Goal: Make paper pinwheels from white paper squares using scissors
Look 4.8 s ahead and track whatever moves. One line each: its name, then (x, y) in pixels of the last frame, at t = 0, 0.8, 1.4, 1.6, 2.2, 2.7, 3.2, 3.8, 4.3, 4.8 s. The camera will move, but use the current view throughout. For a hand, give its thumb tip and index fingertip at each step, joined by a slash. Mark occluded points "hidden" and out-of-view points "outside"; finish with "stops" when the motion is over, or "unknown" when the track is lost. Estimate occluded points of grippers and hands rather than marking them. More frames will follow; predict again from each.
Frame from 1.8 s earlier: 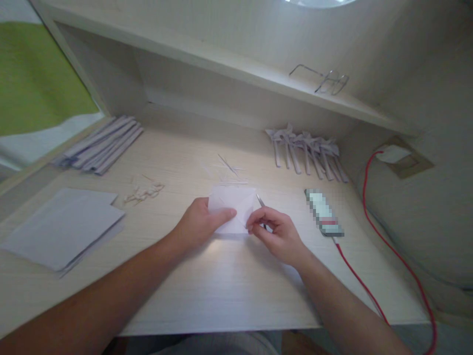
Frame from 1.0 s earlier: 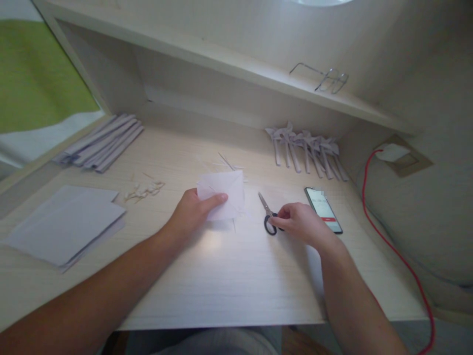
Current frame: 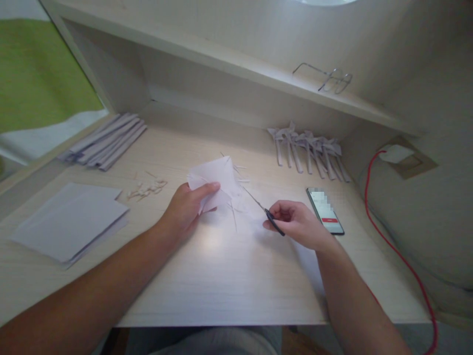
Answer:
white paper square: (215, 183) (215, 183) (216, 184) (234, 216) (241, 220) (238, 207) (233, 203) stops
black-handled scissors: (266, 212) (261, 219) (273, 204) (282, 196) (270, 205) stops
left hand: (224, 184)/(222, 181) (224, 184)/(223, 180) (227, 189)/(224, 188) (240, 216)/(238, 216) (239, 224)/(236, 224) (245, 214)/(244, 205) (239, 208)/(241, 202) stops
right hand: (263, 225)/(271, 224) (256, 233)/(268, 230) (263, 218)/(275, 217) (268, 207)/(276, 206) (266, 211)/(267, 212) (256, 214)/(261, 212) (256, 227)/(253, 225) (253, 224)/(251, 224) (259, 222)/(251, 222) (252, 227)/(250, 225)

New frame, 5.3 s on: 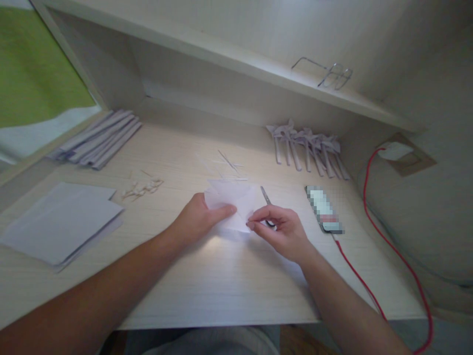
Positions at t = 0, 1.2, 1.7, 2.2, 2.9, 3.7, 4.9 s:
white paper square: (231, 205) (222, 195) (216, 188) (213, 185) stops
black-handled scissors: (268, 204) (270, 208) (266, 212) (270, 207) (274, 203) (267, 209) (263, 222)
left hand: (237, 208)/(237, 201) (231, 196)/(229, 191) (225, 188)/(223, 182) (223, 186)/(222, 180) stops
right hand: (251, 224)/(250, 225) (272, 218)/(281, 221) (274, 221)/(276, 224) (273, 218)/(278, 219) (276, 209)/(284, 219) (258, 224)/(271, 222) (257, 237)/(276, 234)

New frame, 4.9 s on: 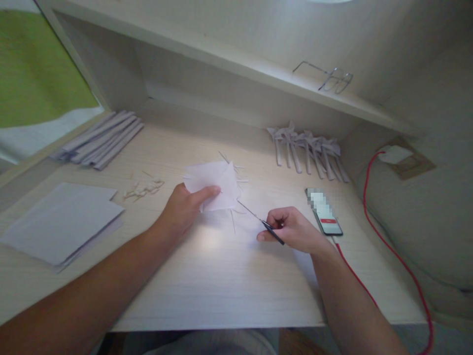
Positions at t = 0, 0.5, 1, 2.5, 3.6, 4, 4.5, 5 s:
white paper square: (212, 186) (219, 193) (232, 203) (234, 209) (231, 210) (234, 213) stops
black-handled scissors: (264, 224) (267, 207) (272, 199) stops
left hand: (223, 187)/(221, 181) (230, 195)/(226, 190) unknown
right hand: (257, 240)/(276, 236) (268, 215)/(277, 215) (254, 228)/(253, 210) (259, 200)/(256, 191) (246, 201)/(249, 193) (246, 206)/(247, 198) (249, 204)/(248, 199) (256, 203)/(255, 193)

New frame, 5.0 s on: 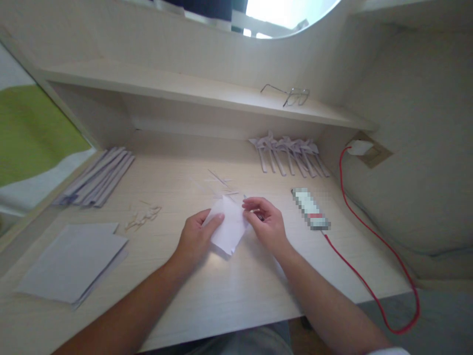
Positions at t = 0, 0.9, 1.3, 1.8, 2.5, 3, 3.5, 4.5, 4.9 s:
white paper square: (227, 225) (233, 241) (238, 224) (242, 221) (234, 239) (231, 241) (234, 242) (235, 237) (234, 242)
left hand: (227, 216)/(226, 224) (235, 229)/(237, 234) (234, 226)/(232, 224) (232, 220)/(223, 212) (229, 222)/(228, 220) (228, 220)/(226, 218) (228, 221)/(227, 220) (234, 234)/(231, 239) (231, 240)/(235, 236)
right hand: (245, 213)/(243, 204) (238, 219)/(233, 212) (249, 205)/(246, 206) (253, 203)/(253, 202) (241, 216)/(236, 215) (235, 223)/(232, 215) (235, 220)/(234, 217) (239, 209)/(240, 209) (240, 195)/(240, 195)

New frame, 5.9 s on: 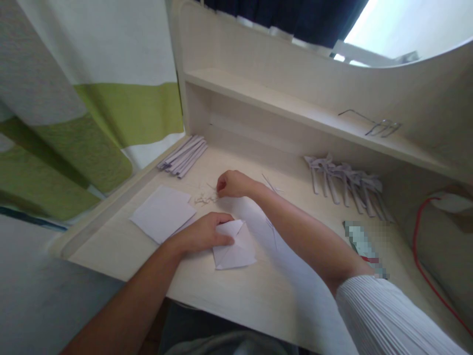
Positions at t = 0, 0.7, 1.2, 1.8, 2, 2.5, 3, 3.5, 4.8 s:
white paper square: (233, 246) (232, 245) (261, 238) (285, 246) (283, 242) (288, 235) (283, 242) (293, 251) (278, 254)
small cotton swab stick: hidden (215, 190) (289, 215) (306, 229) (304, 232) (298, 232) (293, 233) (296, 232) (287, 247)
left hand: (233, 241)/(241, 234) (233, 240)/(243, 230) (262, 233)/(260, 234) (292, 236)/(285, 240) (290, 233)/(281, 237) (291, 225)/(283, 225) (287, 235)/(290, 225) (296, 237)/(288, 239) (285, 236)/(283, 239)
right hand: (221, 194)/(218, 193) (217, 193)/(215, 191) (290, 216)/(291, 214) (307, 231)/(307, 227) (306, 232)/(305, 231) (303, 230)/(303, 233) (297, 239)/(295, 242) (298, 234)/(297, 238) (288, 250)/(288, 255)

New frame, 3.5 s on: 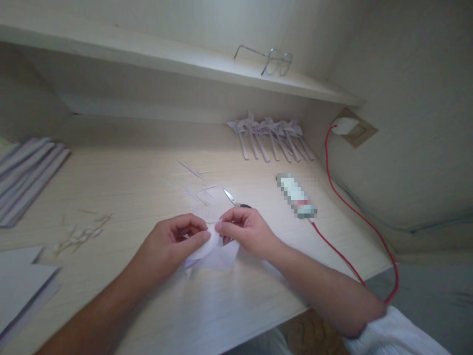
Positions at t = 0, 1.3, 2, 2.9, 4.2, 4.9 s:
white paper square: (213, 251) (199, 264) (198, 265) (191, 275) (192, 266) (195, 257)
small cotton swab stick: (213, 225) (211, 247) (210, 229) (209, 234) (207, 234) (209, 231)
left hand: (212, 233)/(209, 237) (203, 236)/(205, 239) (209, 231)/(211, 235) (208, 233)/(208, 239) (207, 238)/(207, 237) (199, 233)/(203, 234)
right hand: (212, 228)/(218, 230) (212, 250)/(215, 255) (214, 233)/(217, 230) (211, 237)/(214, 234) (207, 241)/(213, 236) (213, 236)/(215, 231)

